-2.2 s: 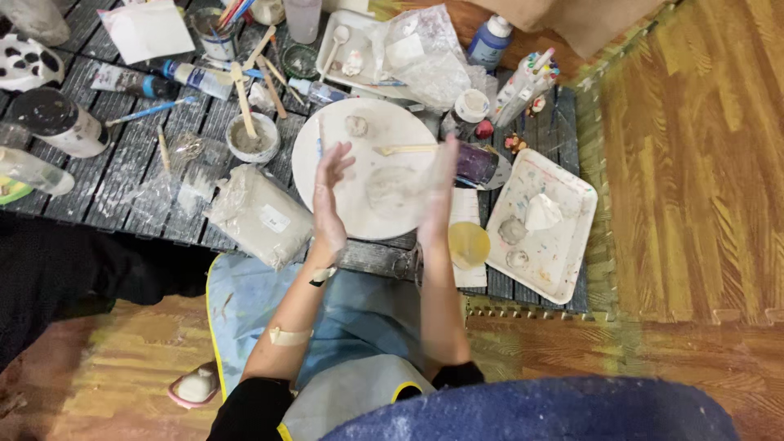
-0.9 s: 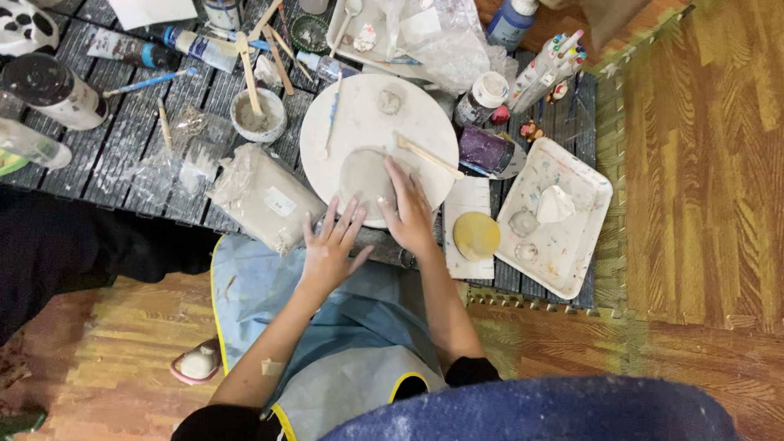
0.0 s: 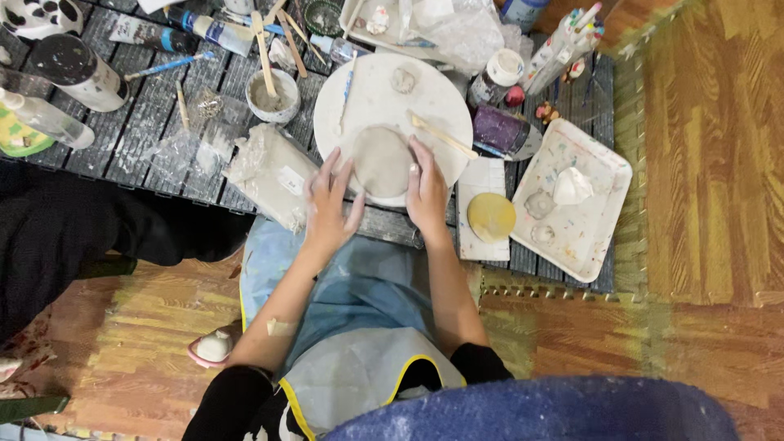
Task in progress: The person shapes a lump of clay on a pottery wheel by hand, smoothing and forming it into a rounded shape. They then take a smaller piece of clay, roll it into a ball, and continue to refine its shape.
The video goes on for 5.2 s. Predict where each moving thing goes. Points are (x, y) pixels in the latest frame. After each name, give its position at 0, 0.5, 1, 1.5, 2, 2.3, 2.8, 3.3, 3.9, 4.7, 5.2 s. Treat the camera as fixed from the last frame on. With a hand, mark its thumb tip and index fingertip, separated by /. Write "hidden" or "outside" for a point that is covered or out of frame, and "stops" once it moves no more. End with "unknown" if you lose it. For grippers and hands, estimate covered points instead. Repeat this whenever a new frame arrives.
flat round slab of gray clay: (381, 160) (390, 161) (382, 163) (379, 160) (374, 169) (373, 167) (375, 165) (376, 167) (377, 169) (404, 131) (399, 160)
left hand: (362, 196)/(349, 160) (402, 192)/(368, 120) (402, 200)/(360, 122) (397, 201)/(355, 125) (399, 200)/(358, 128) (399, 197)/(363, 128) (403, 197)/(362, 123) (405, 198)/(363, 127) (407, 200)/(351, 125) (389, 185)/(376, 147) (372, 180)/(352, 147)
right hand: (414, 167)/(413, 141) (425, 161)/(436, 135) (419, 164)/(430, 138) (398, 130)/(400, 103) (378, 142)/(374, 118) (380, 141)/(377, 117) (387, 134)/(390, 112) (387, 130)/(390, 120) (366, 122)/(376, 122) (428, 125)/(434, 113) (416, 175)/(435, 146)

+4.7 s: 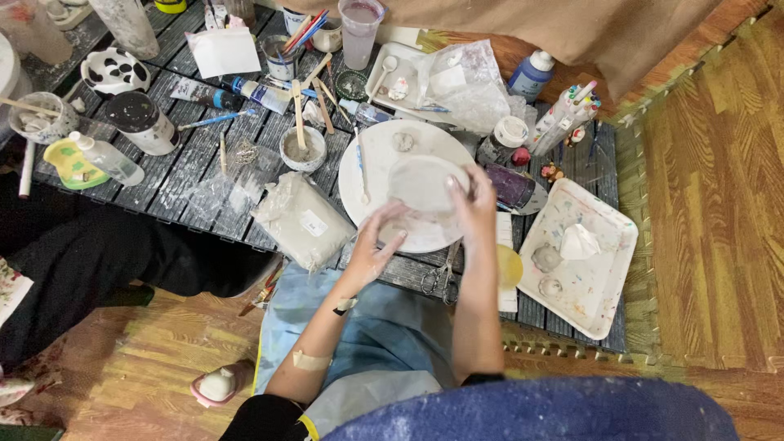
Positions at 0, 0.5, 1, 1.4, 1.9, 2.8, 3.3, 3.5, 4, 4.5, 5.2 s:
flat round slab of gray clay: (428, 187) (418, 213) (418, 206) (406, 208) (399, 207) (385, 180) stops
small lump of gray clay: (403, 141) (403, 141) (403, 141) (403, 141) (403, 141) (450, 146) (361, 225) (324, 258) (329, 254) (350, 248) (384, 239)
plastic-wrapped block of clay: (303, 222) (303, 222) (303, 222) (303, 222) (303, 222) (303, 222) (303, 222) (304, 224) (298, 225) (306, 210) (357, 231)
left hand: (407, 235)/(398, 201) (393, 230)/(377, 199) (403, 245)/(382, 193) (418, 245)/(384, 182) (413, 248)/(381, 177) (381, 241)/(359, 193) (294, 206)/(252, 184) (281, 193)/(272, 191) (265, 183)/(258, 195) (308, 207)/(287, 200) (347, 237)/(343, 215)
right hand: (446, 184)/(452, 174) (433, 228)/(452, 203) (450, 211)/(468, 184) (427, 202)/(428, 184) (419, 193)/(414, 181) (463, 127)/(451, 140) (382, 220)/(383, 219) (319, 261)/(324, 255) (322, 247)/(325, 244) (327, 229)/(332, 223) (367, 243)/(381, 204)

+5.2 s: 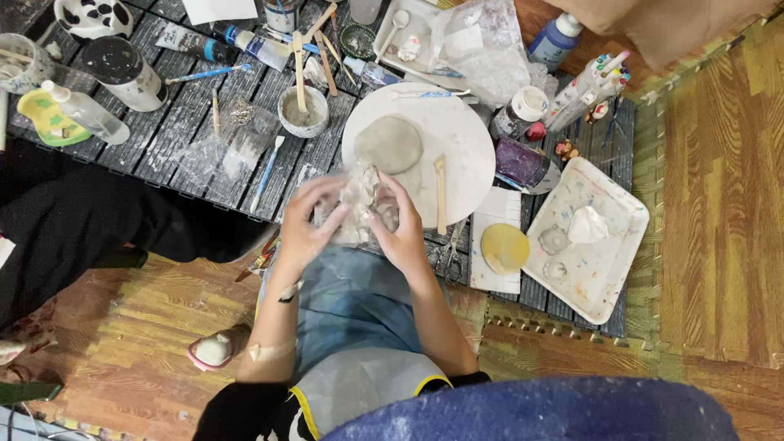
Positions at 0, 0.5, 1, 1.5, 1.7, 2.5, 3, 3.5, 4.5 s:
small lump of gray clay: (387, 213) hidden hidden hidden hidden (399, 203) (479, 140) (452, 128) (452, 128)
plastic-wrapped block of clay: (356, 202) (365, 207) (364, 215) (345, 223) (341, 224) (342, 217) (339, 217) (336, 219) (321, 236)
left hand: (346, 208)/(342, 183) (361, 176)/(355, 187) (352, 189)/(346, 208) (335, 196)/(341, 206) (334, 195)/(340, 207) (325, 194)/(331, 200) (320, 192)/(327, 203) (320, 193)/(318, 211) (309, 193)/(308, 210)
right hand: (366, 214)/(382, 173) (365, 211)/(382, 172) (353, 211)/(376, 180) (340, 209)/(353, 196) (341, 213)/(350, 202) (381, 186)/(384, 193) (472, 147)/(489, 124) (393, 177)/(399, 161) (327, 188)/(325, 197)

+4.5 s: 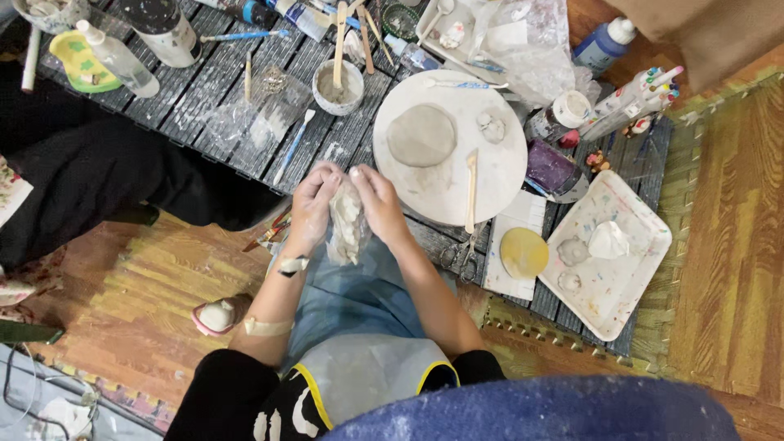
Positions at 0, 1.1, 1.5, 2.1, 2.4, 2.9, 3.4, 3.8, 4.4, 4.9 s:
small lump of gray clay: (491, 126) (491, 126) (491, 126) (491, 126) (491, 126) (491, 126) (491, 126) (479, 126) (486, 133) (506, 166)
plastic-wrapped block of clay: (345, 222) (326, 210) (334, 210) (343, 212) (349, 212) (349, 211) (358, 214) (358, 198) (339, 184) (357, 183)
left hand: (337, 178)/(334, 195) (303, 168)/(311, 183) (323, 169)/(341, 167) (322, 173)/(333, 175) (325, 175)/(336, 177) (319, 175)/(333, 179) (315, 181)/(331, 184) (316, 145)/(323, 147) (314, 123)/(304, 139) (356, 178)/(352, 160)
right hand: (355, 175)/(351, 184) (337, 190)/(346, 174) (326, 185)/(344, 171) (349, 162)/(354, 169) (357, 169)/(363, 173) (372, 162)/(373, 167) (513, 114)/(518, 111) (470, 119)/(477, 122) (474, 123)/(487, 129) (519, 150)/(525, 143)

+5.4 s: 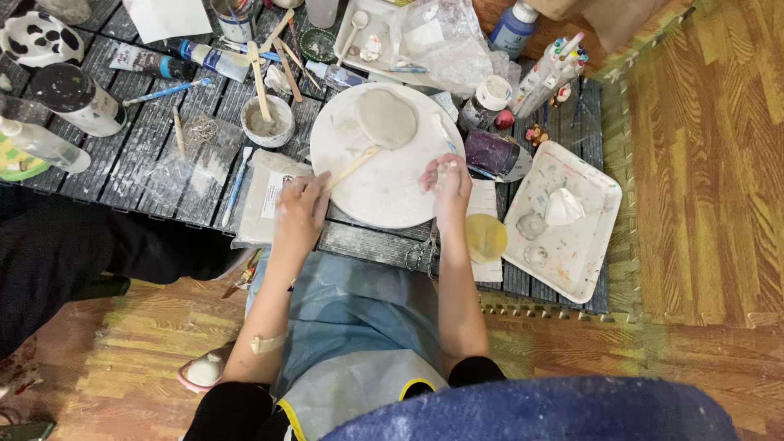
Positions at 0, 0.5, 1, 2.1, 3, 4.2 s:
flat round slab of gray clay: (386, 118) (386, 118) (386, 118) (386, 118) (353, 144) (360, 129)
small lump of gray clay: (443, 174) (452, 172) (421, 189) (433, 173) (426, 180) (364, 168)
flat wooden modeling tool: (352, 168) (266, 182) (271, 175) (267, 188) stops
left hand: (325, 194)/(326, 176) (227, 201)/(228, 196) (299, 215)/(290, 199) (387, 208)/(350, 165) (384, 137)/(375, 128) (339, 143)/(359, 157)
right hand: (449, 167)/(442, 161) (445, 162)/(454, 151) (409, 176)/(406, 181) (425, 160)/(422, 159) (423, 174)/(418, 162) (389, 161)/(387, 153)

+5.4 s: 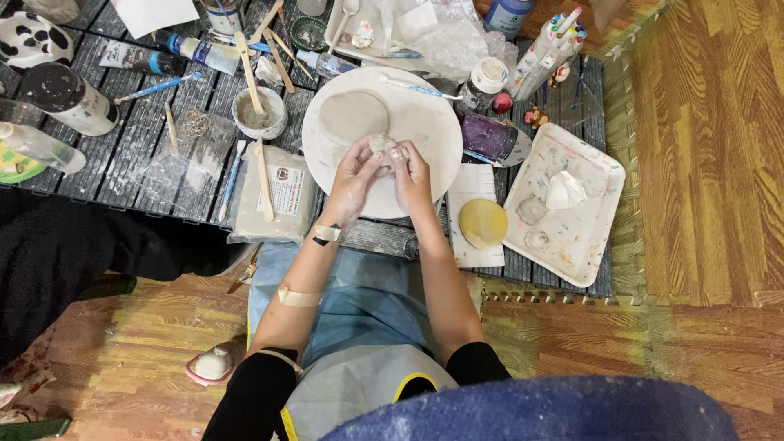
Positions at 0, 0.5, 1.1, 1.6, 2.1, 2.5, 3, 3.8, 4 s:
small lump of gray clay: (383, 148) (368, 143) (384, 161) (390, 166) (413, 146) (406, 154) (391, 144) (388, 156) (388, 156)
left hand: (378, 156)/(381, 137) (367, 152)/(368, 133) (398, 176)/(387, 141) (401, 178)/(395, 145) (392, 166)/(390, 142) (396, 168)/(396, 151) (381, 158)/(380, 136) (388, 167)/(382, 145) (389, 165)/(381, 144)
right hand: (396, 152)/(390, 149) (413, 144)/(410, 121) (392, 157)/(388, 148) (397, 155)/(388, 155) (413, 149)/(407, 136) (407, 157)/(403, 145) (391, 160)/(392, 135) (393, 161)/(389, 140) (395, 160)/(389, 141)

